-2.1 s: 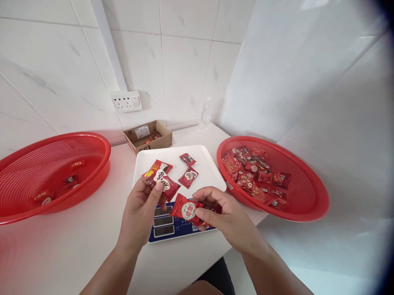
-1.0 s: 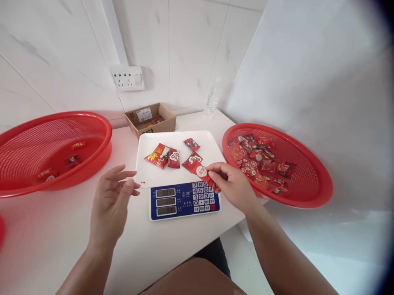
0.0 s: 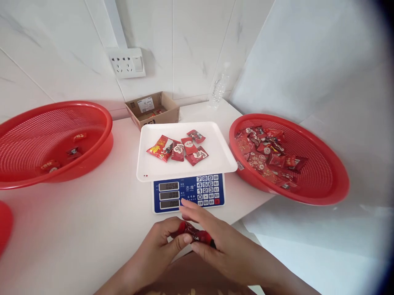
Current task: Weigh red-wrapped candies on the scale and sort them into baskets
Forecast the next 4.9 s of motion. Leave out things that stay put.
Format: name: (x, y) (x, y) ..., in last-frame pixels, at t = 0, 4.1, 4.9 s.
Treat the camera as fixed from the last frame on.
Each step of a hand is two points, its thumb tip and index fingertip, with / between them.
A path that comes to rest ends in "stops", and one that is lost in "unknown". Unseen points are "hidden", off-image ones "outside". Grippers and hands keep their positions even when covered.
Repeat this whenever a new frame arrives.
bunch of red candy packets: hidden (266, 152) (232, 183)
left hand: (195, 232)/(199, 241) (196, 202)/(193, 189) (193, 178)/(198, 159)
right hand: (193, 245)/(177, 212) (264, 158)/(257, 154) (241, 206)/(226, 175)

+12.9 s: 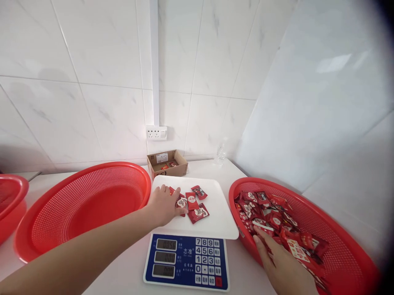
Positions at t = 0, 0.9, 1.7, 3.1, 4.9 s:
red and yellow candy packet: (171, 192) hidden (96, 210) stops
dark red candy with white label: (198, 213) (198, 213) (198, 213) (160, 205) (115, 216)
left hand: (185, 208)/(180, 191) (186, 204)/(185, 195) (195, 206)/(194, 188) (162, 213)/(162, 203) (171, 202)/(163, 178)
right hand: (259, 240)/(255, 229) (260, 240)/(254, 229) (258, 239)/(253, 228) (258, 243)/(255, 233) (237, 215)/(238, 210)

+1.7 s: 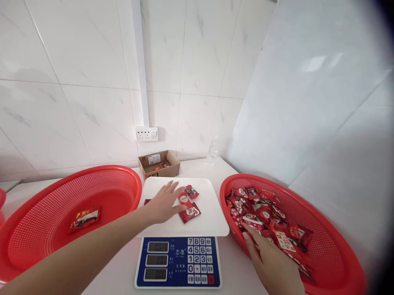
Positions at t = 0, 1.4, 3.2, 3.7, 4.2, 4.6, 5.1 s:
dark red candy with white label: (190, 212) (151, 208) (106, 223) stops
red candy with green flower: hidden hidden hidden (239, 199) (188, 204) (151, 216) (157, 227)
red candy with white dots: hidden hidden hidden hidden (206, 203) (175, 221) (180, 240)
left hand: (186, 206)/(185, 189) (152, 216)/(153, 205) (159, 205)/(152, 180) (160, 205)/(157, 185) (162, 215)/(170, 201) (142, 214)/(149, 203) (148, 229)/(150, 204)
right hand: (247, 235)/(243, 224) (247, 238)/(245, 229) (227, 212)/(229, 208) (236, 202)/(238, 198) (190, 198)/(191, 204) (155, 226)/(156, 223) (179, 232)/(160, 217)

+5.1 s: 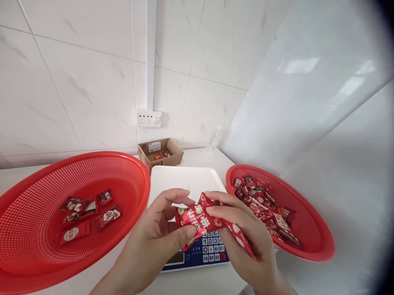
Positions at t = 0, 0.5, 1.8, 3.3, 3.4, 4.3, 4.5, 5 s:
red candy with green flower: (196, 219) (197, 227) (180, 194) (180, 189) stops
red candy with white dots: (237, 232) (250, 232) (230, 206) (198, 200) stops
small orange-red candy: hidden hidden hidden hidden hidden (232, 208) (227, 199) (239, 190)
dark red candy with white label: hidden hidden hidden hidden hidden hidden (211, 228) (223, 217)
maroon candy with white label: hidden hidden hidden hidden hidden (196, 196) (192, 196) (184, 186)
left hand: (195, 222)/(187, 196) (199, 232)/(193, 207) (188, 202)/(184, 186) (188, 214)/(189, 202) (189, 215)/(190, 202) (201, 207)/(195, 192) (193, 203)/(188, 190) (181, 197)/(177, 188)
right hand: (219, 222)/(208, 210) (209, 218)/(207, 227) (218, 213)/(216, 207) (235, 200)/(235, 195) (234, 198)/(234, 194) (207, 221)/(207, 214) (206, 215)/(199, 198) (223, 202)/(213, 196)

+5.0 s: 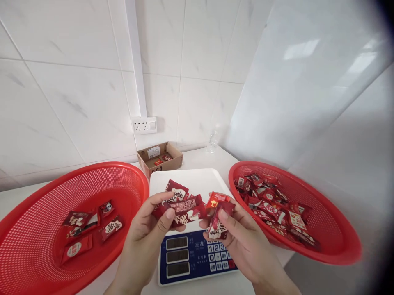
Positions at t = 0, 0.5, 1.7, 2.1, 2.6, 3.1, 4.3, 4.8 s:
small orange-red candy: (217, 201) (207, 195) stops
dark red candy with white label: (217, 225) (219, 204) (211, 205) (209, 202) stops
maroon candy with white label: (176, 193) (162, 185) (164, 186) (183, 197) (185, 212) (192, 227) (238, 230) (190, 213)
maroon candy with pink text strip: (183, 210) (171, 200) (173, 202) (192, 218) (223, 222) (219, 242) (238, 241) (271, 209)
left hand: (172, 206)/(170, 195) (161, 198)/(158, 187) (163, 200)/(160, 188) (182, 213)/(183, 199) (183, 221)/(186, 205) (193, 235)/(190, 216) (233, 245)/(223, 256) (194, 219)/(189, 216)
right hand: (218, 208)/(208, 201) (213, 196)/(212, 184) (216, 207)/(207, 195) (218, 234)/(202, 219) (233, 219)/(227, 226) (229, 237)/(220, 238) (246, 242)/(234, 241) (280, 228)/(266, 214)

